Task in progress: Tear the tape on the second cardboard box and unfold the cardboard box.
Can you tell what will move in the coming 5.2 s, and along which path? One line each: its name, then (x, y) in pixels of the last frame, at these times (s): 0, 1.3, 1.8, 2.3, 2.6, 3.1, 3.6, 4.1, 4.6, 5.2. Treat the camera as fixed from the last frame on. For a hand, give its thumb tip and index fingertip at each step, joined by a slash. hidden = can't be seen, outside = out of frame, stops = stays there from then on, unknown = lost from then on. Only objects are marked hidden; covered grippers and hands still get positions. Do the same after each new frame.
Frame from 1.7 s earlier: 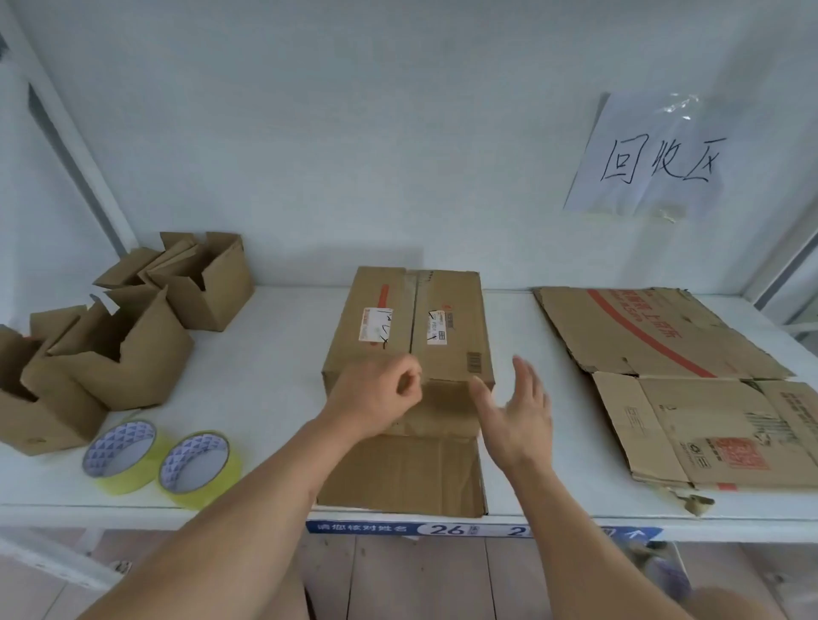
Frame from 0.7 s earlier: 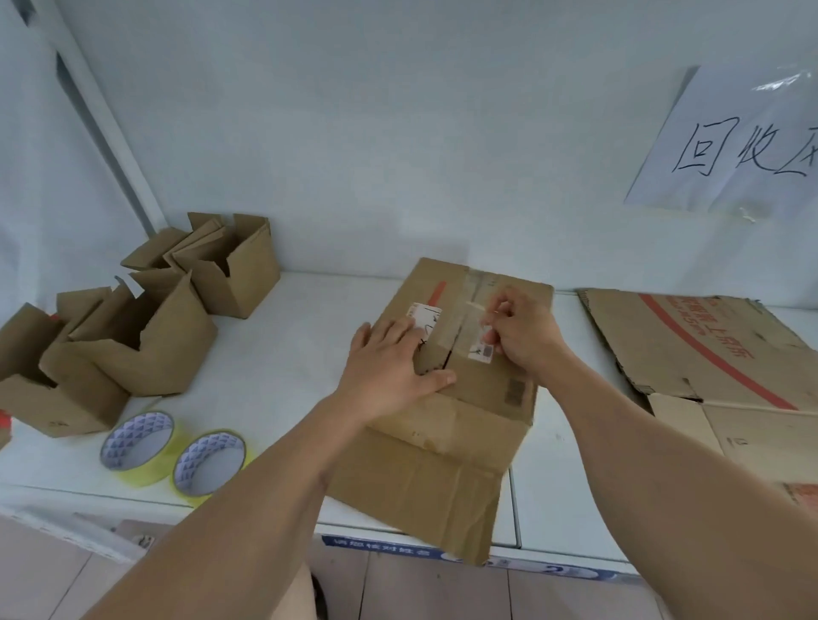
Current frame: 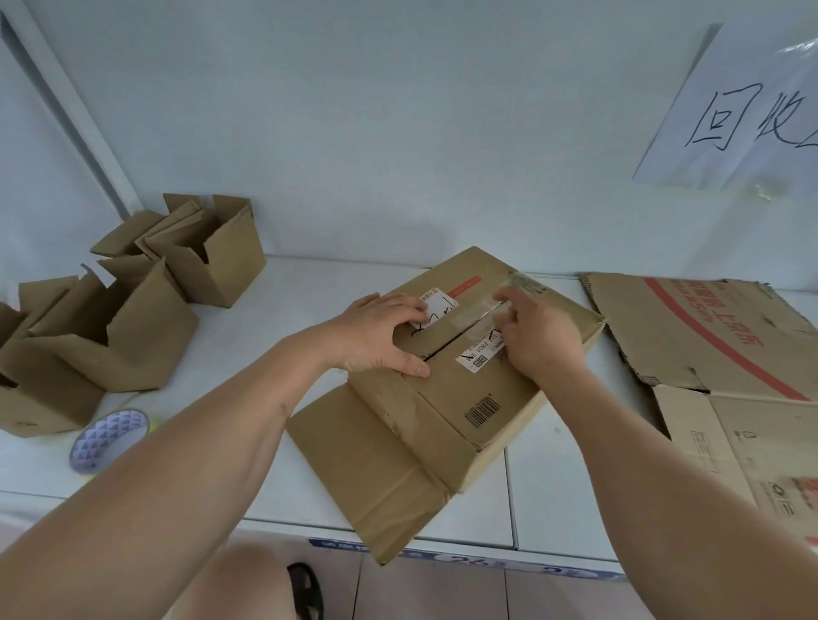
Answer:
large cardboard box with white labels: (444, 384) (458, 389) (469, 386) (470, 388) (479, 387) (485, 384) (488, 395) (492, 406) (489, 416) (450, 426)
long strip of clear tape: (488, 307) (533, 310) (586, 311) (575, 304) (603, 319) (671, 344) (731, 529) hidden hidden hidden
left hand: (430, 367)/(428, 317) (455, 340)/(448, 316) (456, 339)/(465, 321) (508, 349)/(473, 325) (512, 357)/(489, 336) (590, 398)/(538, 339) (611, 398)/(547, 340) (622, 391)/(549, 341) (549, 390)/(492, 324) (456, 273)/(419, 321)
right hand: (496, 311)/(487, 305) (565, 306)/(552, 311) (608, 308)/(596, 297) (578, 312)/(573, 290) (601, 303)/(591, 337) (662, 342)/(657, 324) (711, 523)/(702, 515) (628, 613)/(662, 522) (611, 537)/(645, 483) (476, 358)/(539, 354)

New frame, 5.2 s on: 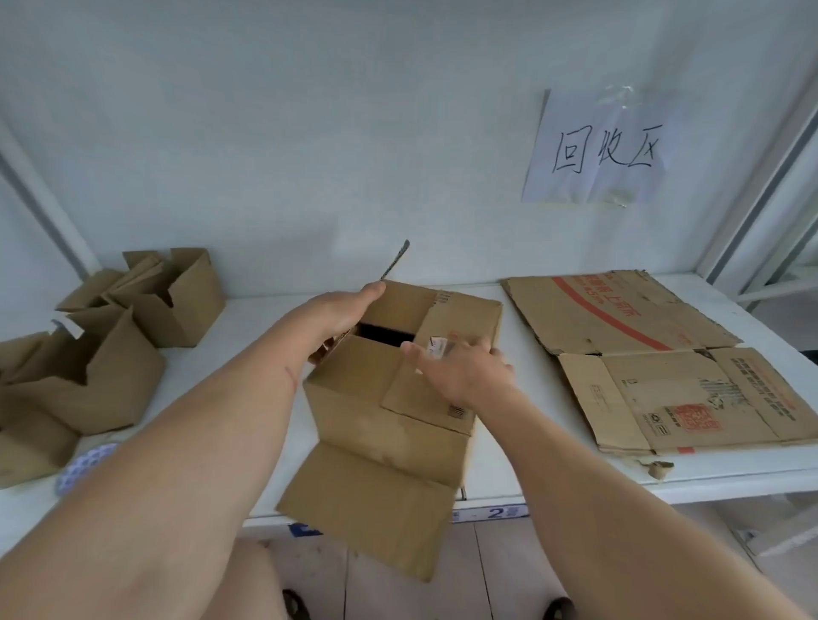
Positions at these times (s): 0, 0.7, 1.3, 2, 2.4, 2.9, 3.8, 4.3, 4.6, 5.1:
large cardboard box with white labels: (396, 403) (382, 383) (394, 377) (383, 364) (381, 366) (359, 363) (373, 366) (386, 344) (388, 330) (382, 333)
left hand: (382, 280)/(363, 325) (331, 313)/(323, 322) (308, 308)/(310, 322) (294, 276)/(348, 342) (290, 243)/(347, 286) (312, 204)/(309, 254) (342, 238)/(302, 250) (346, 237)/(316, 233) (365, 226)/(321, 217) (384, 251)/(351, 252)
right hand: (407, 343)/(461, 339) (482, 285)/(469, 301) (447, 286)/(424, 326) (365, 272)/(411, 270) (372, 276)/(417, 273) (314, 304)/(365, 275) (440, 262)/(431, 295) (471, 224)/(420, 241) unknown

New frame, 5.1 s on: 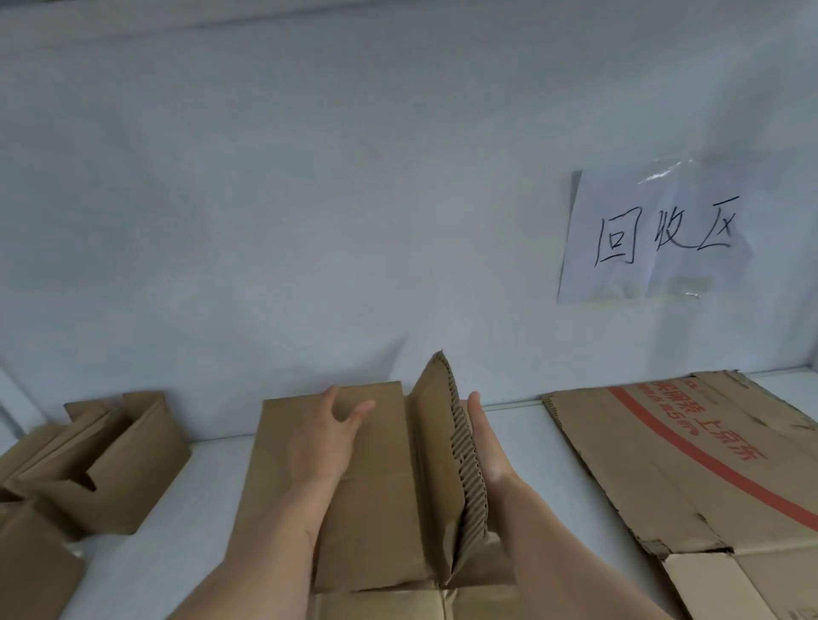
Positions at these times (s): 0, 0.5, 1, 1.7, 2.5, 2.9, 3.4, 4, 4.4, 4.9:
large cardboard box with white labels: (377, 524) (409, 571) (391, 612) outside outside outside outside outside (351, 619) outside
left hand: (375, 395)/(337, 388) (423, 468)/(369, 446) (367, 440)/(374, 423) (360, 533)/(317, 505) outside outside outside outside outside outside
right hand: (475, 398)/(421, 432) (467, 501)/(493, 468) (439, 546)/(477, 507) (373, 601)/(418, 538) outside outside outside outside outside outside

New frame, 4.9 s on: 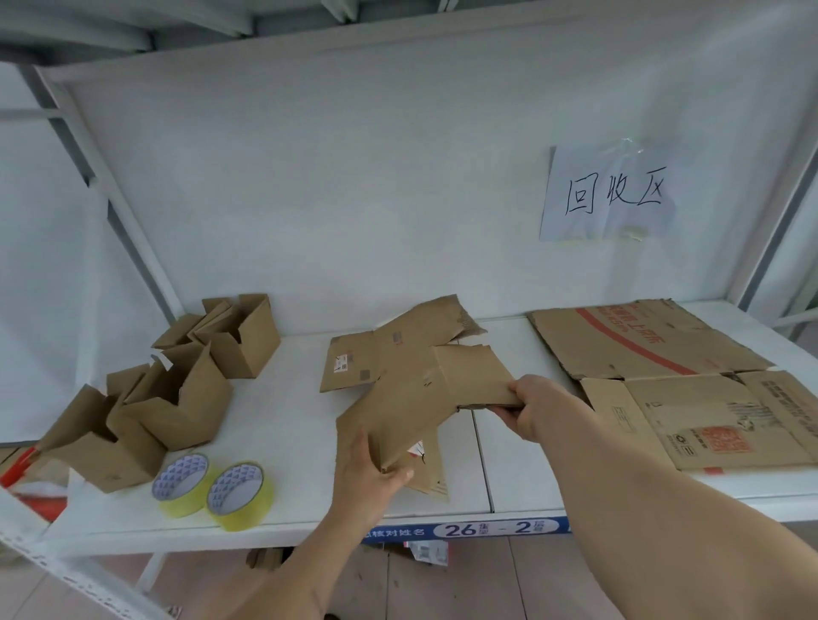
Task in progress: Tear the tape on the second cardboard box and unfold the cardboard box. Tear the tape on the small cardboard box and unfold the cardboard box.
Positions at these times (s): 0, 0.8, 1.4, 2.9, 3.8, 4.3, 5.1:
large cardboard box with white labels: (409, 377) (417, 407) (412, 388) (425, 376) (668, 356) (677, 368) (525, 366)
left hand: (415, 465)/(370, 416) (381, 517)/(387, 475) (415, 441)/(389, 432) (353, 359)/(348, 370) (546, 345)/(546, 348) (559, 350)/(557, 363) (263, 367)/(259, 372)
right hand: (497, 391)/(496, 399) (530, 451)/(537, 470) (445, 437)/(474, 414) (494, 370)/(510, 374) (732, 328)/(740, 331) (702, 346)/(731, 344) (307, 379)/(315, 385)

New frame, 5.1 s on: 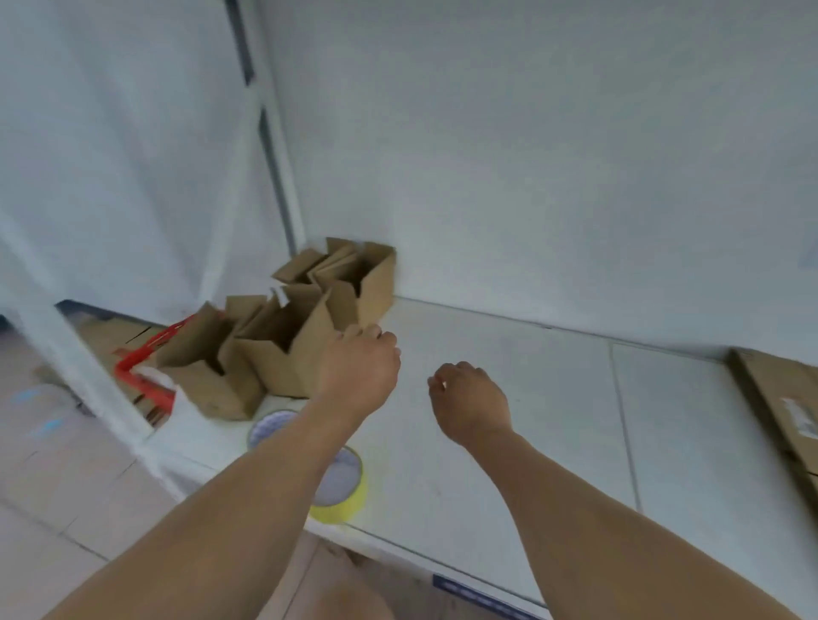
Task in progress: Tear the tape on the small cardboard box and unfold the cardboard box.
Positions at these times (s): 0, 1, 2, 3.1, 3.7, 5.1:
small cardboard box: (291, 343) (527, 419) (566, 455) (580, 477) (579, 481) (584, 483)
short strip of clear tape: hidden hidden (595, 422) (602, 454) (615, 464) (642, 460)
left hand: (391, 343)/(383, 346) (489, 382)/(505, 401) (564, 418)/(563, 422) (593, 419)/(603, 419) (622, 494)/(608, 423) (628, 497)/(620, 417)
right hand: (437, 372)/(440, 379) (586, 424)/(583, 395) (566, 478)/(560, 466) (639, 445)/(616, 440) (609, 492)/(601, 485) (635, 453)/(636, 461)

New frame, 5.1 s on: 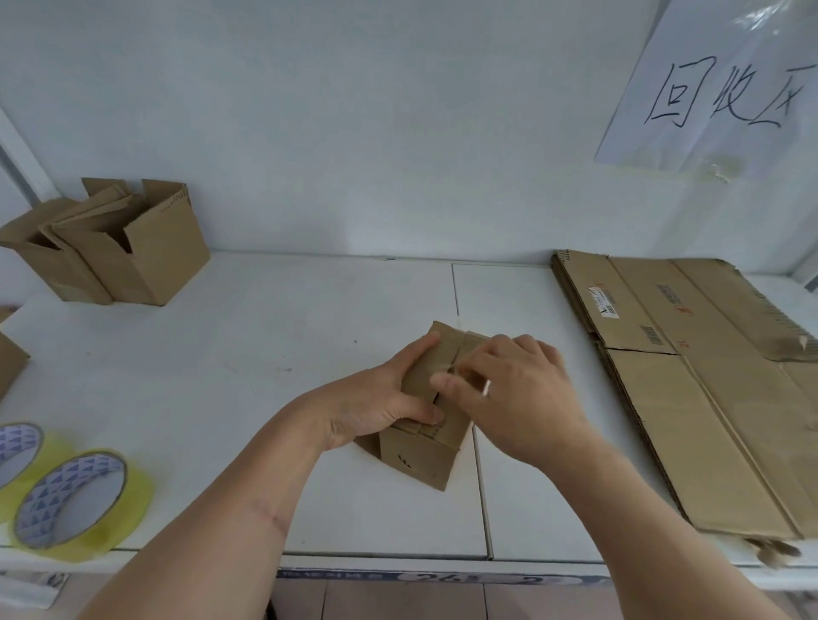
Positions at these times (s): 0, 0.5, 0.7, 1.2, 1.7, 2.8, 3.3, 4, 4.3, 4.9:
small cardboard box: (428, 409) (431, 409) (448, 409) (461, 408) (476, 412) (488, 449) (508, 453) (520, 454) (523, 451) (526, 447)
short strip of clear tape: (456, 373) (460, 363) (487, 342) (512, 331) (527, 340) (637, 577) hidden hidden hidden hidden
left hand: (446, 415)/(440, 333) (447, 413)/(434, 330) (453, 416)/(449, 343) (495, 384)/(465, 336) (496, 392)/(485, 330) (519, 418)/(467, 352) (545, 417)/(471, 359) (559, 424)/(476, 355) (565, 419)/(482, 341) (568, 419)/(497, 355)
right hand: (448, 368)/(454, 376) (452, 360)/(468, 361) (504, 333)/(495, 339) (518, 333)/(521, 326) (528, 332)/(520, 345) (619, 574)/(635, 573) outside/(605, 543) (596, 551)/(590, 521) (574, 568)/(596, 481) (594, 561)/(580, 493)

